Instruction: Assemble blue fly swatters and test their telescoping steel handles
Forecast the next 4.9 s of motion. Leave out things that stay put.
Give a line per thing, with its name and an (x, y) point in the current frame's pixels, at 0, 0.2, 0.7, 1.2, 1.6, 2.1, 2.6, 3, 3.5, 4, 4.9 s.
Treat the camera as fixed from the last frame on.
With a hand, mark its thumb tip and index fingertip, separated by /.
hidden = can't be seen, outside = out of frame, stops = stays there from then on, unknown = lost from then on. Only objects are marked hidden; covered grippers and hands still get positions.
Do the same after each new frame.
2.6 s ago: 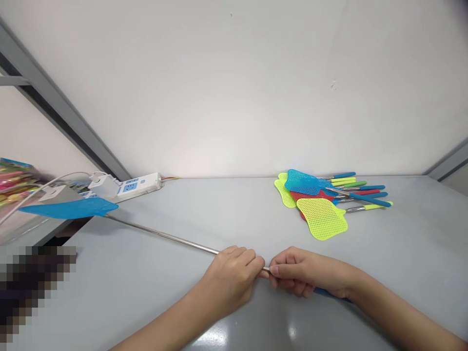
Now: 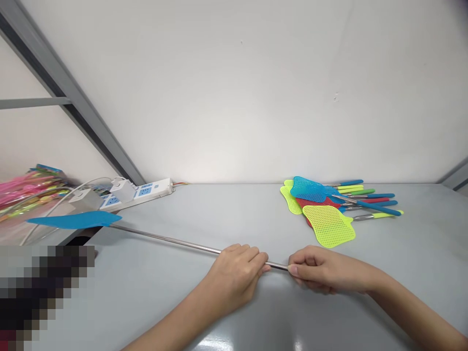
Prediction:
blue fly swatter with extended steel handle: (186, 245) (189, 245) (191, 244) (189, 242) (195, 241) (190, 249) (193, 248) (192, 246) (192, 241) (189, 248) (185, 244)
left hand: (267, 266)/(263, 270) (267, 267)/(265, 269) (266, 265)/(266, 266) (262, 265)/(266, 268) (253, 274)/(272, 274) (260, 278)/(274, 282) (263, 276)/(274, 278) (262, 275)/(273, 279) (259, 276)/(281, 268) (260, 277)/(280, 272) (279, 272)/(262, 276)
right hand: (289, 270)/(306, 288) (290, 271)/(306, 287) (289, 270)/(303, 285) (281, 268)/(292, 286) (278, 268)/(286, 285) (280, 274)/(290, 291) (279, 274)/(288, 291) (279, 273)/(288, 290) (277, 271)/(287, 290) (280, 274)/(287, 290) (281, 272)/(310, 280)

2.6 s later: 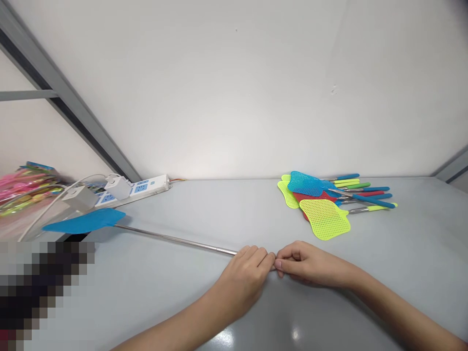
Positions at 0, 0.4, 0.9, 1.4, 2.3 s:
blue fly swatter with extended steel handle: (192, 243) (190, 241) (190, 236) (187, 243) (183, 239)
left hand: (261, 268)/(272, 270) (260, 267)/(270, 271) (257, 268)/(278, 261) (258, 270)/(277, 264) (276, 264)/(260, 269)
right hand: (277, 265)/(285, 282) (276, 265)/(285, 281) (274, 263)/(284, 280) (277, 266)/(284, 281) (278, 264)/(306, 271)

